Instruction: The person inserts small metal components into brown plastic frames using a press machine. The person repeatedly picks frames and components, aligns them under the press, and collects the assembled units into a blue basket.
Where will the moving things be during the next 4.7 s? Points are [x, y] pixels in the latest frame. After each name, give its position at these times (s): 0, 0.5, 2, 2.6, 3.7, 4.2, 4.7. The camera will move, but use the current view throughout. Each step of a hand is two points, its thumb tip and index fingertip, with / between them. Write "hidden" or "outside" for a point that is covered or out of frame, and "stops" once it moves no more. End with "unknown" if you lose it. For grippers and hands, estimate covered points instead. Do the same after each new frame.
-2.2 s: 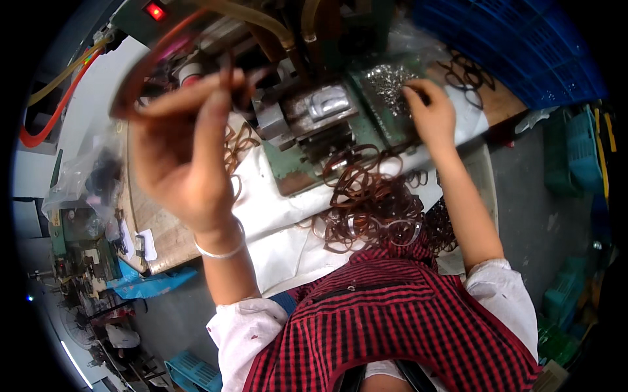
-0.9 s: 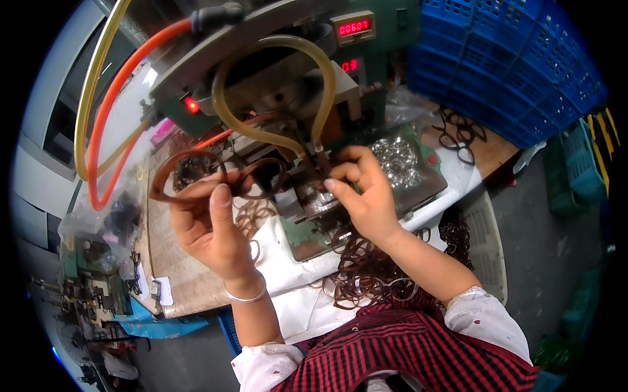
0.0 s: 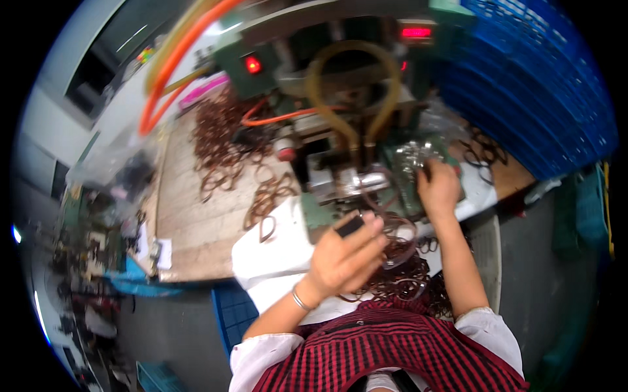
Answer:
brown plastic eyeglass frame: hidden [215, 180] [392, 218] [391, 215] [391, 215] hidden hidden
brown plastic eyeglass frame: hidden hidden hidden hidden [228, 192] [384, 215] [385, 204]
left hand: [369, 252]/[377, 241] [239, 169]/[240, 161] [384, 221]/[395, 215] [306, 266]/[305, 256] [240, 192]/[237, 183] [380, 219]/[378, 222] [357, 230]/[356, 223]
right hand: [421, 172]/[427, 166] [419, 160]/[418, 154] [442, 159]/[447, 138] [431, 167]/[433, 163] [372, 168]/[377, 136] [429, 156]/[433, 133] [427, 162]/[434, 151]

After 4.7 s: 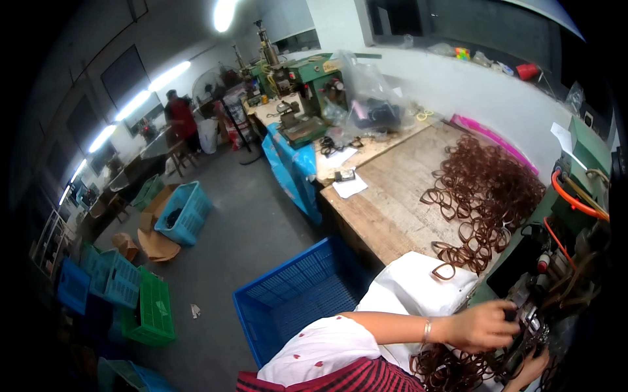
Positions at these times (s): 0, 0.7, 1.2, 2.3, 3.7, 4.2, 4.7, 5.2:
brown plastic eyeglass frame: hidden [467, 251] [486, 244] [520, 346] [509, 344] hidden hidden hidden
brown plastic eyeglass frame: hidden hidden hidden hidden [485, 244] [558, 253] [517, 346] [526, 342]
left hand: [502, 335]/[507, 331] [470, 247]/[459, 236] [493, 236]/[496, 234] [511, 349]/[518, 346] [485, 245]/[485, 232] [555, 246]/[554, 239] [510, 347]/[512, 345] [505, 354]/[516, 351]
right hand: [537, 344]/[546, 342] [540, 358]/[545, 355] [538, 311]/[554, 300] [542, 348]/[548, 345] [540, 314]/[554, 304] [539, 309]/[552, 297] [527, 355]/[533, 354] [545, 347]/[545, 346]

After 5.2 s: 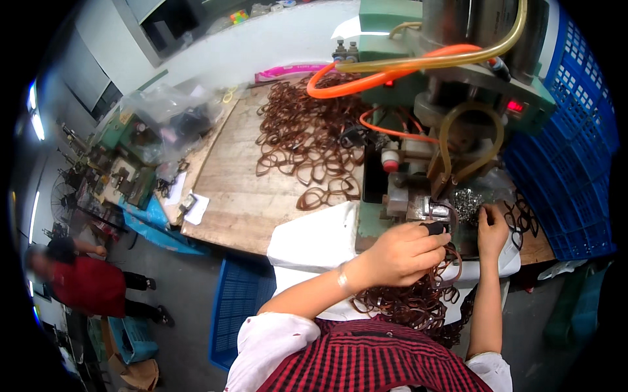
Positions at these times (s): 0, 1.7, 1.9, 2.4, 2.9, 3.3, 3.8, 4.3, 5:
brown plastic eyeglass frame: hidden [389, 164] [383, 186] [373, 194] [384, 197] [361, 186] [381, 166] [279, 256] [317, 291]
white cloth: [319, 260] [319, 260] [319, 260] [319, 260] [319, 260] [319, 260] [319, 260] [335, 270] [368, 287]
bunch of brown eyeglass frames: [407, 299] [407, 299] [407, 299] [407, 299] [407, 299] [407, 299] [407, 299] [414, 280] [423, 301]
left hand: [431, 264]/[440, 256] [393, 163]/[396, 152] [377, 187]/[385, 176] [374, 191]/[378, 184] [390, 199]/[389, 187] [365, 180]/[370, 167] [384, 169]/[387, 155] [278, 259]/[284, 250] [331, 294]/[331, 290]
right hand: [484, 209]/[485, 207] [434, 199]/[446, 181] [436, 200]/[448, 182] [477, 209]/[479, 204] [486, 205]/[483, 198] [444, 199]/[451, 185] [435, 214]/[453, 184] [342, 311]/[332, 301] [415, 323]/[417, 316]

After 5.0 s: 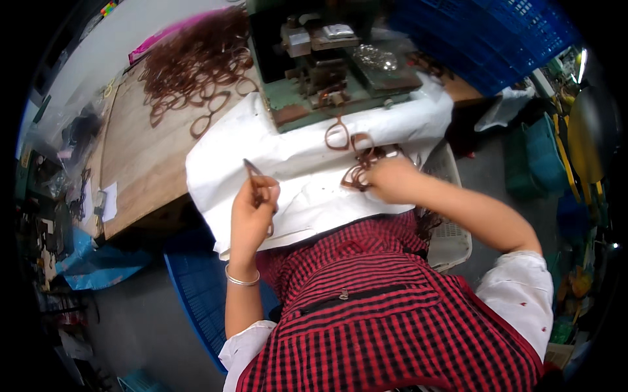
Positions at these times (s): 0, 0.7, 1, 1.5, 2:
brown plastic eyeglass frame: [260, 194] [251, 205] [282, 177] [349, 119] hidden
white cloth: [314, 181] [329, 174] [383, 149] [395, 145] [421, 136]
bunch of brown eyeglass frames: [378, 169] [434, 206] [450, 217] stops
left hand: [276, 187]/[274, 185] [265, 200]/[261, 198] [280, 167]/[281, 160] [348, 114]/[362, 126] [377, 103]/[382, 125]
right hand: [385, 190]/[382, 184] [358, 186]/[360, 184] [413, 173]/[415, 174] [410, 174]/[407, 175] [404, 159]/[403, 154]

